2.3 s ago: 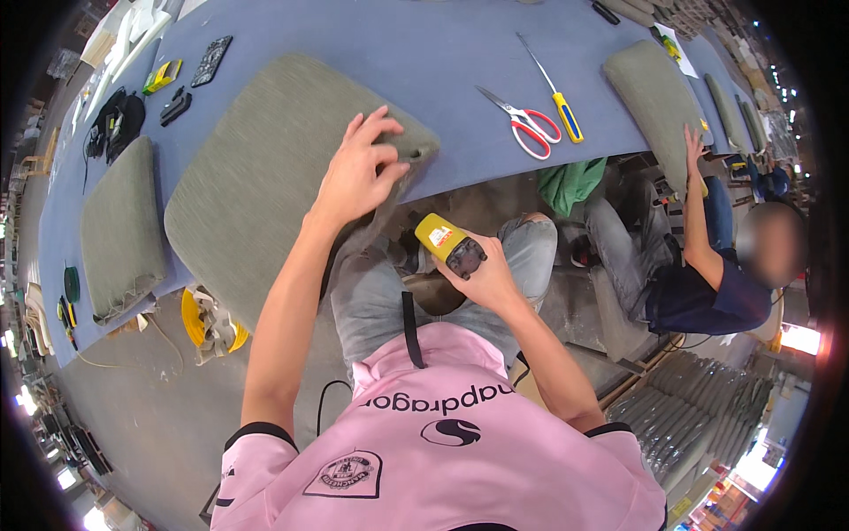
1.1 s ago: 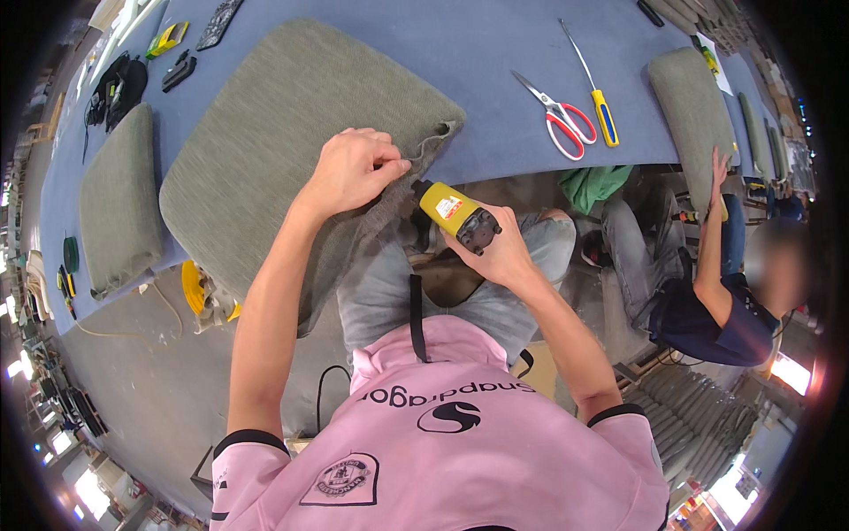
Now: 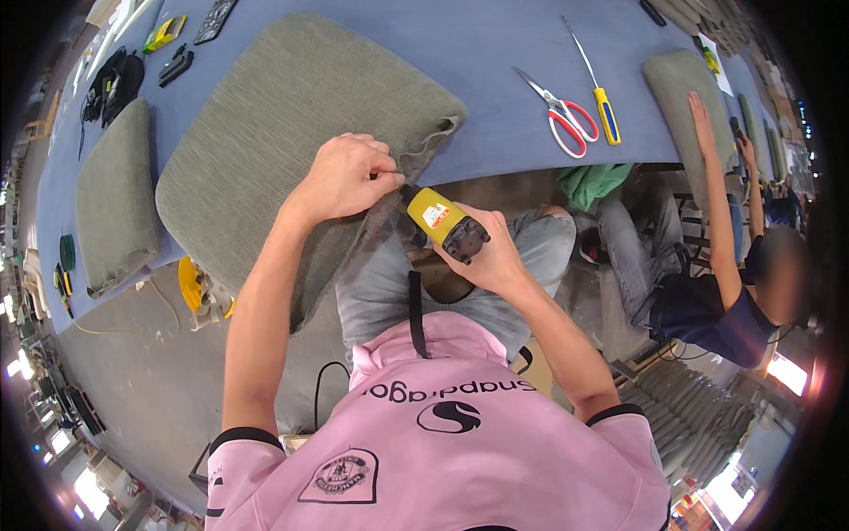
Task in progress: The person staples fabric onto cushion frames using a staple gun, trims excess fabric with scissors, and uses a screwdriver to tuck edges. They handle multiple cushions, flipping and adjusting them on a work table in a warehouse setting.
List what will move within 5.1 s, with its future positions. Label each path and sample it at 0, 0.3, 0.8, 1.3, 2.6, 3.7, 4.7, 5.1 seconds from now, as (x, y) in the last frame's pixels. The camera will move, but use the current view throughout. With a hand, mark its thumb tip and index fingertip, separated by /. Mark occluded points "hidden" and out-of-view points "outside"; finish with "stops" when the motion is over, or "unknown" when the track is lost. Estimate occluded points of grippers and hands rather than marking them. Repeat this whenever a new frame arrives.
yellow and black staple gun: (444, 222) (440, 222) (441, 231) (435, 238) (434, 246) (421, 257) (440, 237) (432, 227)
left hand: (399, 180)/(379, 179) (394, 187)/(372, 186) (392, 186)/(376, 182) (383, 191)/(363, 187) (373, 208)/(346, 205) (378, 206)/(357, 205) (374, 202)/(348, 199) (379, 196)/(357, 196)
right hand: (438, 251)/(442, 210) (432, 250)/(440, 217) (431, 257)/(434, 222) (430, 263)/(432, 229) (419, 272)/(424, 242) (406, 279)/(411, 251) (437, 268)/(438, 225) (430, 259)/(432, 226)

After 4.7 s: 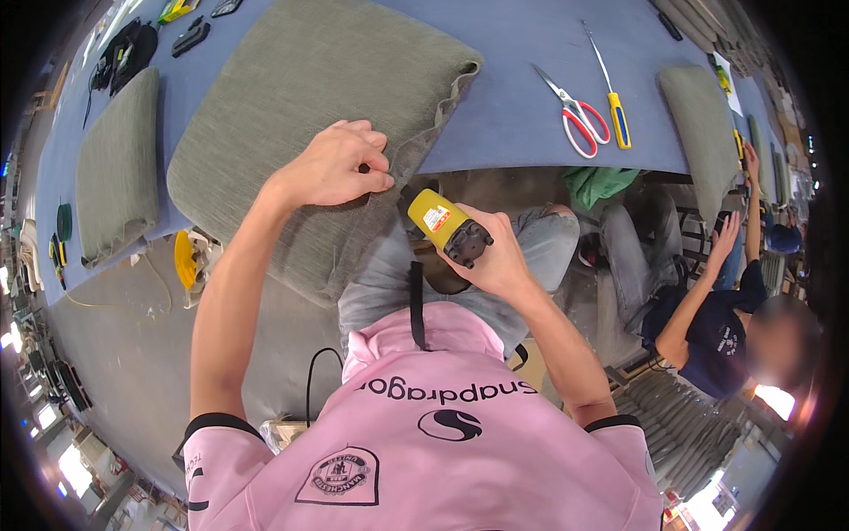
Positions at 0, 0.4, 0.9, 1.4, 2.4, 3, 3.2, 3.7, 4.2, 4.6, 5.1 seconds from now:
yellow and black staple gun: (447, 226) (440, 215) (438, 234) (443, 236) (433, 251) (431, 253) (428, 262) (423, 258) (421, 267) (418, 271) (435, 276)
left hand: (384, 185)/(357, 181) (389, 179)/(366, 179) (382, 192)/(355, 189) (385, 201)/(355, 200) (369, 212)/(339, 207) (370, 213)/(342, 212) (369, 217)/(340, 211) (376, 218)/(347, 212) (358, 228)/(330, 224) (358, 230)/(327, 227) (373, 201)/(347, 202)
right hand: (442, 256)/(446, 213) (436, 247)/(441, 213) (437, 262)/(438, 225) (438, 262)/(441, 224) (429, 279)/(434, 236) (425, 288)/(429, 242) (426, 288)/(429, 251) (420, 284)/(420, 250) (420, 295)/(422, 256) (414, 300)/(413, 265) (437, 301)/(438, 261)

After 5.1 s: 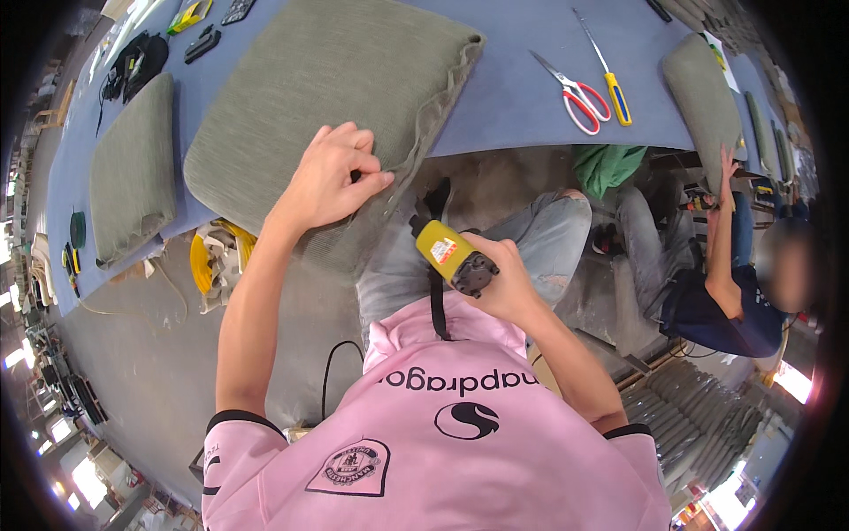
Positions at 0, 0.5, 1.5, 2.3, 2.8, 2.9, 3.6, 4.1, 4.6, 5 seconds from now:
olive green cushion: (329, 113) (346, 111) (349, 101) (349, 105) (346, 116) (346, 118) (348, 109) (345, 121) (338, 120) (345, 112)
yellow and black staple gun: (454, 255) (485, 226) (474, 229) (462, 229) (463, 244) (465, 244) (477, 255) (463, 257) (446, 260) (479, 256)
left hand: (390, 183)/(365, 185) (408, 195)/(377, 194) (409, 199)/(381, 197) (409, 200)/(384, 200) (400, 215)/(371, 212) (401, 213)/(372, 212) (400, 225)/(368, 222) (394, 222)/(374, 222) (400, 225)/(380, 224) (386, 225)/(383, 188)
right hand: (457, 281)/(456, 240) (475, 250)/(477, 224) (479, 256)/(476, 226) (470, 259)/(461, 223) (475, 269)/(466, 234) (474, 269)/(465, 234) (479, 279)/(475, 246) (464, 282)/(461, 250) (460, 280)/(458, 254) (477, 286)/(473, 246)

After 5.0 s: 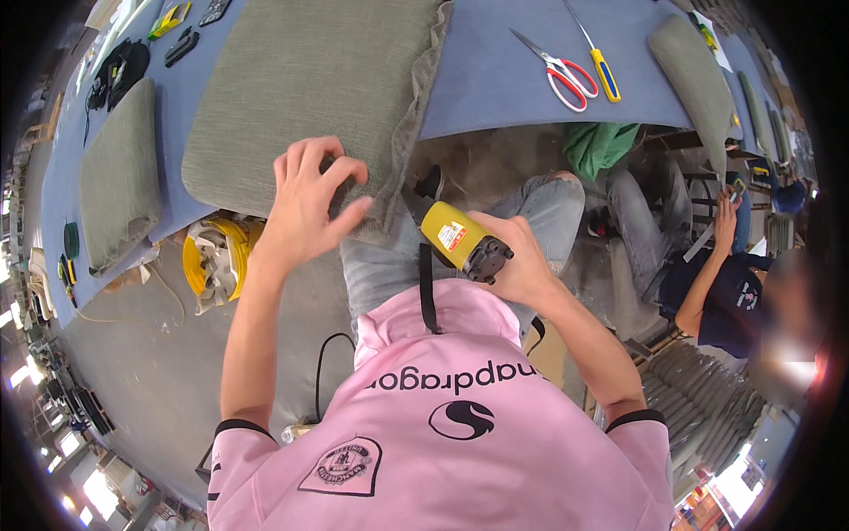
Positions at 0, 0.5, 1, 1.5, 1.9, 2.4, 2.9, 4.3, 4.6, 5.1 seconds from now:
olive green cushion: (318, 101) (315, 110) (316, 90) (332, 38) (378, 144) (391, 146) (391, 144) (382, 148) stops
yellow and black staple gun: (463, 240) (442, 243) (437, 235) (642, 74) (633, 73) stops
yellow-handled screwdriver: (597, 53) (597, 53) (597, 53) (597, 53) (576, 18) outside outside (247, 21) (265, 13) outside
left hand: (366, 212)/(360, 174) (398, 237)/(371, 165) (400, 229)/(369, 165) (338, 192)/(339, 131) (169, 155)/(179, 139) (300, 104)/(258, 97) (312, 117)/(280, 112) stops
right hand: (462, 271)/(456, 229) (447, 269)/(439, 227) (436, 262)/(434, 230) (618, 75)/(642, 61) (592, 57)/(602, 60) outside outside (235, 11)/(242, 4) (257, 21)/(267, 23) outside

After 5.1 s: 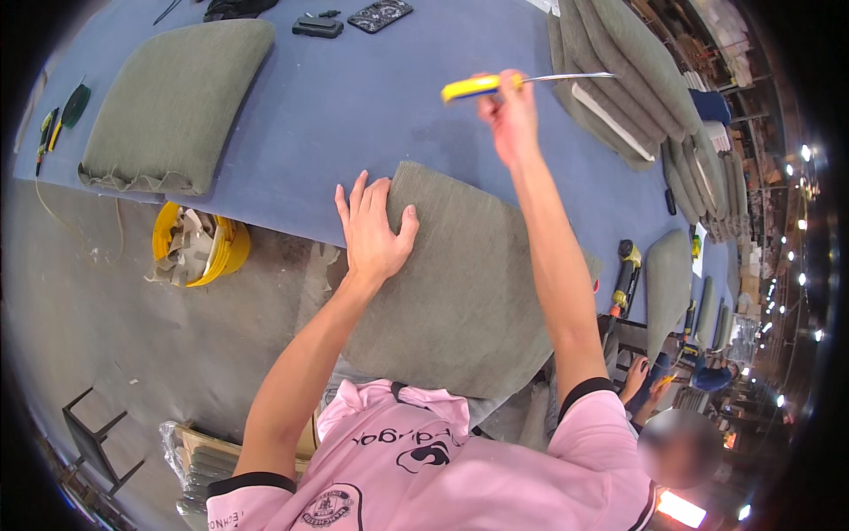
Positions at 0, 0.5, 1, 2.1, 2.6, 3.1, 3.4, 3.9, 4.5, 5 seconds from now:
olive green cushion: (454, 281) (460, 279) (461, 284) (475, 287) (479, 289) (506, 300) (520, 311) (509, 308) (528, 336) (462, 330)
yellow-handled screwdriver: (511, 82) (502, 78) (451, 106) (506, 83) (513, 82) (599, 128) (717, 236) (671, 282) (624, 233) (624, 233)
left hand: (408, 214)/(386, 183) (404, 210)/(385, 181) (405, 211)/(383, 182) (407, 214)/(385, 184) (404, 211)/(384, 182) (394, 211)/(376, 182) (387, 206)/(366, 180) (375, 197)/(353, 172) (348, 249)/(328, 215) (320, 308)/(296, 264)
right hand: (491, 74)/(487, 79) (497, 69)/(490, 75) (439, 102)/(434, 108) (498, 76)/(488, 83) (503, 77)/(493, 83) (584, 119)/(577, 121) (703, 213)/(701, 210) (643, 257)/(644, 254) (551, 273)/(572, 257) (641, 271)/(627, 244)

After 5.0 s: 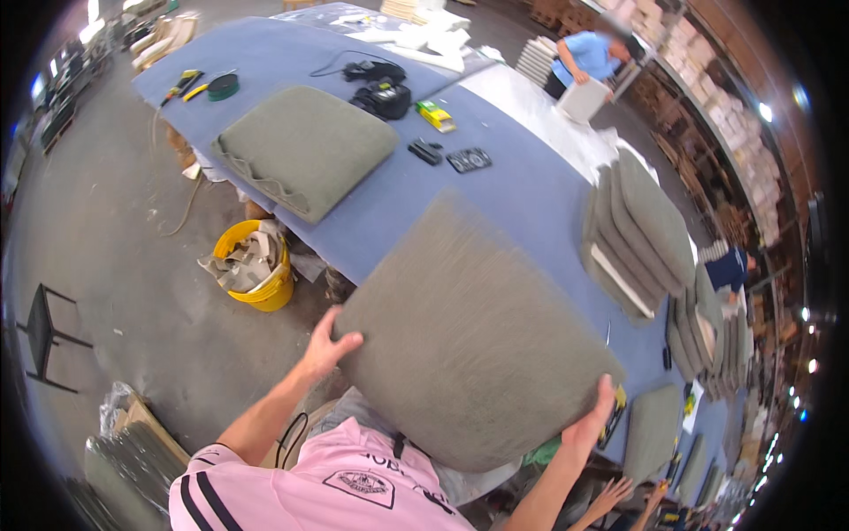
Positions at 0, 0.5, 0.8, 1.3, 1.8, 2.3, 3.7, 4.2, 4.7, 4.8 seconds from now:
olive green cushion: (475, 339) (302, 114) (304, 138) (311, 128) stops
olive green cushion: (657, 212) (657, 212) (657, 212) (657, 212) (657, 212) (657, 212) (661, 264) (496, 306) (484, 322) (484, 319)
left hand: (363, 338)/(352, 308) (208, 114)/(175, 91) (313, 191)/(304, 163) (319, 196)/(324, 166) (360, 208)/(360, 179) (623, 298)/(652, 294) (604, 223)/(636, 199) (451, 249)/(451, 236) (502, 280)/(505, 252) (525, 269)/(522, 243)
right hand: (613, 381)/(607, 367) (345, 182)/(349, 139) (363, 376)/(359, 355) (516, 398)/(527, 388) (556, 393)/(578, 392) (565, 392)/(584, 395) (569, 388)/(585, 393) (572, 386)/(589, 390) (572, 403)/(574, 402) (594, 400)/(594, 399)

